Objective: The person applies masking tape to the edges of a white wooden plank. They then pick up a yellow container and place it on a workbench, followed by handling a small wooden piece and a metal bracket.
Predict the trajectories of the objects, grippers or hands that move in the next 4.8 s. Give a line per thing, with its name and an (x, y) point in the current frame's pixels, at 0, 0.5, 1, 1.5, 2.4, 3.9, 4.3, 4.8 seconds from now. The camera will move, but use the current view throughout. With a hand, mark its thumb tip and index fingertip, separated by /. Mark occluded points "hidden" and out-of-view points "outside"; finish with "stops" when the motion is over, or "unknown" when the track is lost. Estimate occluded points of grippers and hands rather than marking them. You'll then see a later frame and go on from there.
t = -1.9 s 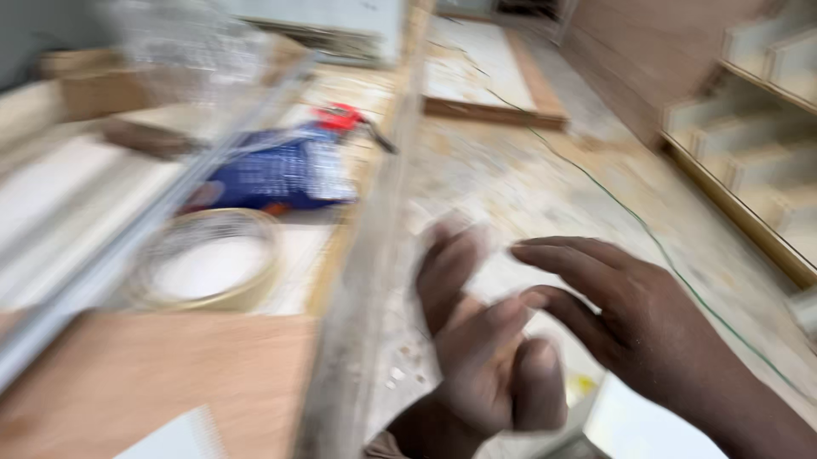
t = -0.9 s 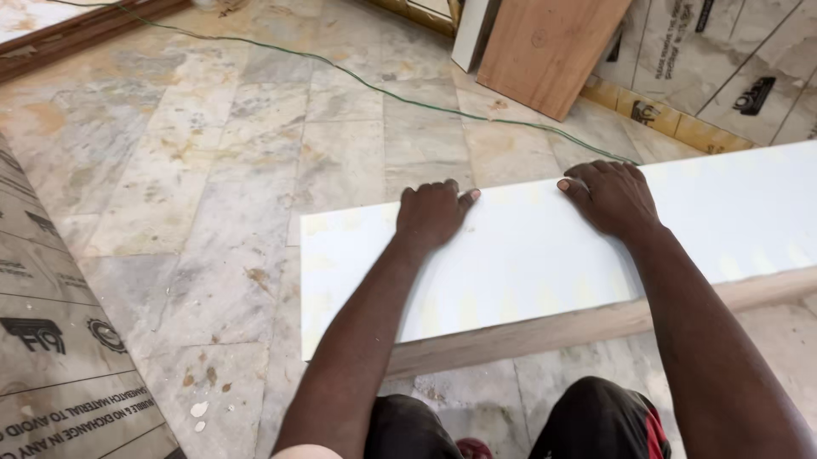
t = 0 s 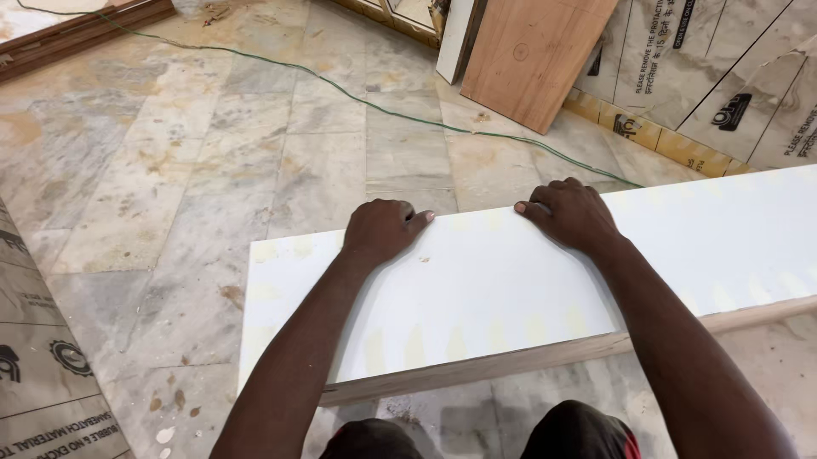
yellow glue container: (344, 261) (344, 261) (344, 261) (344, 261) (344, 261) (329, 238) (268, 302) outside
left hand: (431, 216)/(405, 232) (428, 219)/(403, 231) (420, 224)/(402, 200) (431, 259)/(414, 229) (424, 263)/(415, 240) (302, 250)/(295, 244) (236, 351)/(226, 343) outside
right hand: (519, 208)/(535, 210) (516, 202)/(528, 219) (452, 234)/(462, 196) (443, 251)/(443, 218) (427, 252)/(426, 236) (453, 271)/(453, 264) (425, 292)/(428, 286) outside

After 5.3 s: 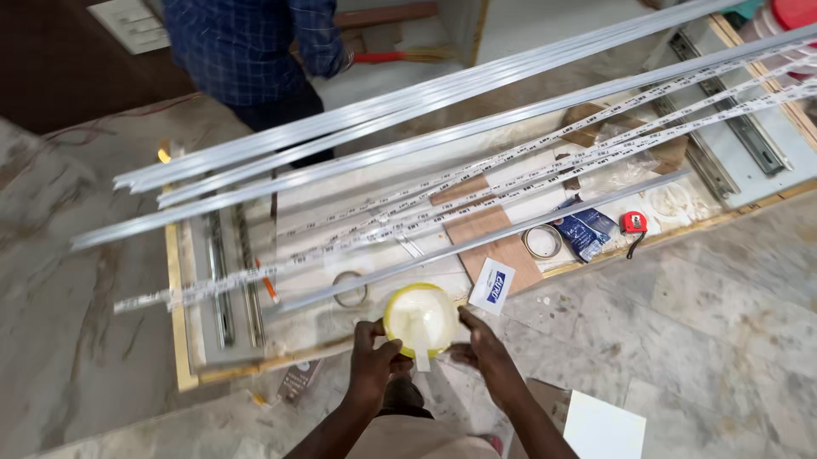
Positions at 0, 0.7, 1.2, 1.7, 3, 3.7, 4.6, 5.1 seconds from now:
yellow glue container: (420, 320) (390, 281) (437, 255) (445, 247) (455, 233) (455, 233) (455, 233) hidden
white card with blue EURO logo: (492, 286) (483, 286) (488, 276) (509, 271) (417, 256) (419, 262) (408, 261) (405, 267)
small plywood piece: (485, 233) (485, 233) (485, 233) (485, 233) (485, 233) (504, 220) (481, 247) (462, 263)
left hand: (397, 342)/(387, 332) (377, 314)/(368, 307) (411, 290)/(401, 286) (421, 279)/(410, 274) (400, 292)/(405, 290) (389, 290)/(399, 293) (375, 292)/(388, 295) (370, 301)/(382, 302)
right hand: (479, 333)/(468, 317) (511, 286)/(507, 290) (514, 284)/(510, 288) (522, 291)/(522, 288) (517, 275)/(515, 283) (545, 241)/(539, 244) (544, 266)/(529, 265) (534, 267)/(521, 268)

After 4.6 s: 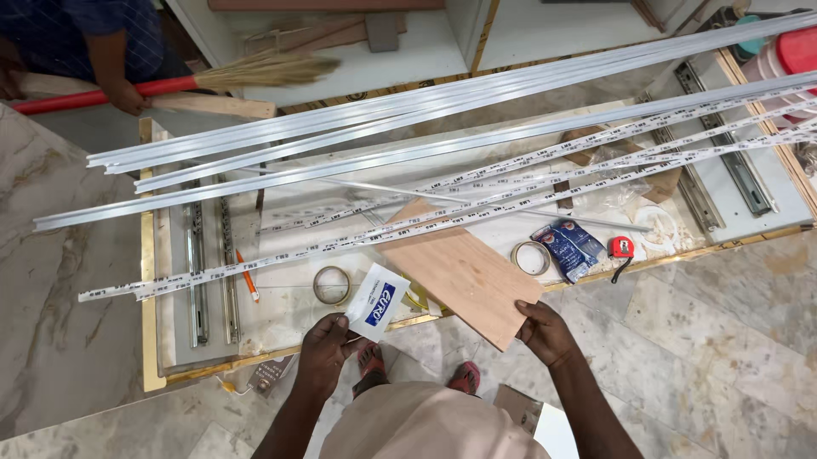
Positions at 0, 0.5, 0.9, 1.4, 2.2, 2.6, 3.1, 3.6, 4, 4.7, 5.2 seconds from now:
white card with blue EURO logo: (377, 302) (373, 311) (386, 310) (410, 302) (409, 299) (418, 294) (421, 291) (398, 271) stops
small plywood piece: (460, 273) (438, 289) (433, 286) (434, 287) (434, 286) (444, 282) (446, 275) (425, 274) stops
left hand: (342, 318)/(356, 321) (335, 327)/(349, 327) (349, 324)/(364, 325) (378, 316)/(389, 318) (374, 316)/(387, 327) (397, 327)/(392, 307) (421, 320)/(411, 296) (446, 329)/(450, 331) (551, 370)/(566, 367) outside outside
right hand: (521, 303)/(506, 298) (511, 301)/(498, 298) (509, 293)/(496, 289) (506, 287)/(495, 288) (523, 287)/(502, 287) (494, 314)/(485, 305) (473, 302)/(463, 295) (473, 329)/(462, 327) (577, 364)/(543, 350) outside outside

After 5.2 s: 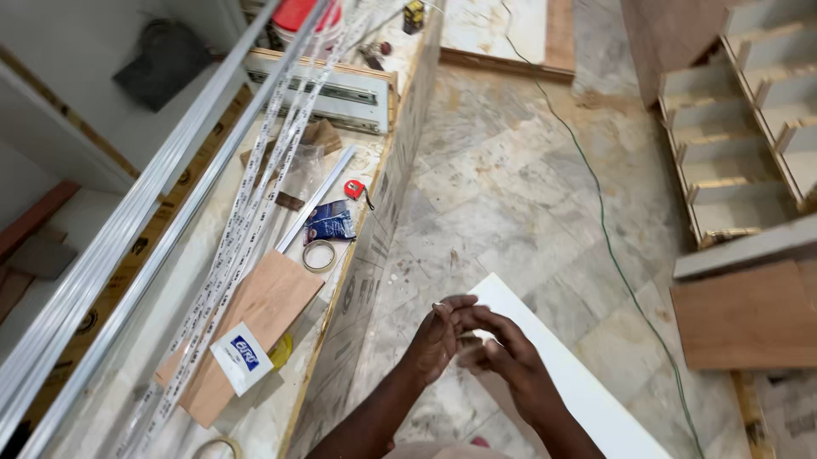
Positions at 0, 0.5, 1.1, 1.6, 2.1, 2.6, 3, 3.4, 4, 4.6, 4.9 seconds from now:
left hand: (440, 305)/(477, 300) (451, 294)/(477, 302) (410, 194)/(424, 206) (384, 106)/(384, 122) (379, 62)/(359, 79) (375, 50)/(354, 70) (363, 50)/(360, 71) (367, 59)/(360, 72) (372, 59)/(362, 72) (382, 57)/(366, 63) (380, 52)/(367, 63)
right hand: (493, 340)/(476, 314) (544, 319)/(525, 326) (468, 228)/(456, 238) (421, 125)/(418, 128) (398, 42)/(394, 31) (390, 48)/(385, 46) (391, 50)/(387, 50) (388, 50)/(386, 51) (394, 48)/(389, 49) (393, 39)/(377, 38) (386, 38)/(369, 38)

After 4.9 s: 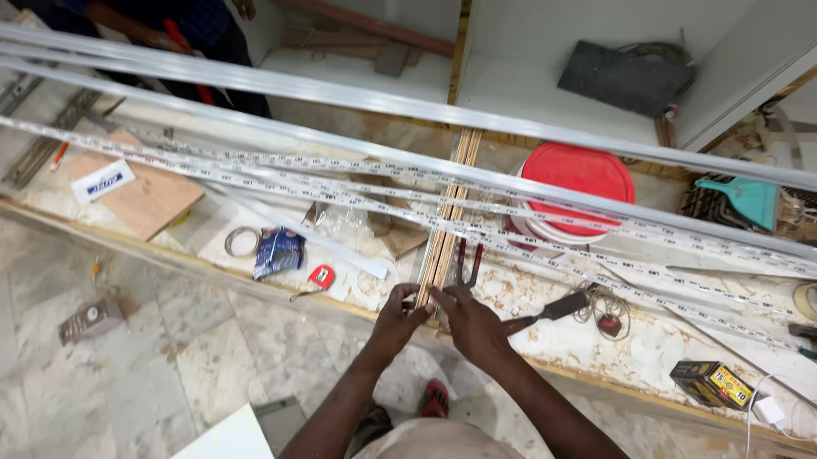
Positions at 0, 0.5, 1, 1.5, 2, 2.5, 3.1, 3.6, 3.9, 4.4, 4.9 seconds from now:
left hand: (429, 308)/(419, 290) (424, 301)/(419, 288) (430, 304)/(414, 282) (420, 308)/(419, 286) (418, 299)/(416, 286) (425, 305)/(416, 286) (410, 289)/(404, 272) (412, 278)/(400, 272) (410, 284)/(402, 266) (412, 309)/(413, 273) (416, 290)/(416, 279)
right hand: (452, 317)/(432, 288) (459, 303)/(451, 295) (464, 321)/(470, 287) (455, 319)/(459, 293) (459, 317)/(458, 298) (468, 307)/(458, 298) (464, 283)/(461, 286) (458, 268)/(459, 283) (454, 276)/(464, 291) (460, 291)/(460, 299) (443, 299)/(440, 301)

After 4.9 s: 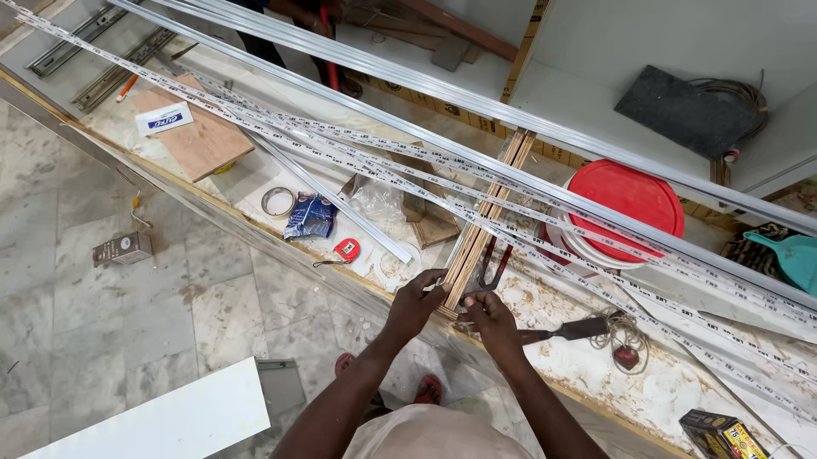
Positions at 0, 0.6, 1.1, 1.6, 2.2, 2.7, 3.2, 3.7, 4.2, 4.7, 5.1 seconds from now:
left hand: (447, 285)/(447, 274) (453, 295)/(445, 274) (438, 324)/(417, 312) (416, 371)/(391, 357) (435, 326)/(420, 305) (451, 323)/(430, 277) (449, 326)/(434, 278) (437, 338)/(437, 317) (439, 294)/(421, 298) (428, 280)/(423, 297) (443, 311)/(448, 283)
right hand: (469, 300)/(465, 301) (479, 298)/(475, 293) (448, 329)/(444, 318) (440, 327)/(442, 329) (457, 276)/(483, 261) (476, 297)/(461, 262) (486, 307)/(457, 283) (481, 312)/(485, 304) (463, 296)/(474, 286) (478, 304)/(465, 273) (485, 303)/(468, 271)

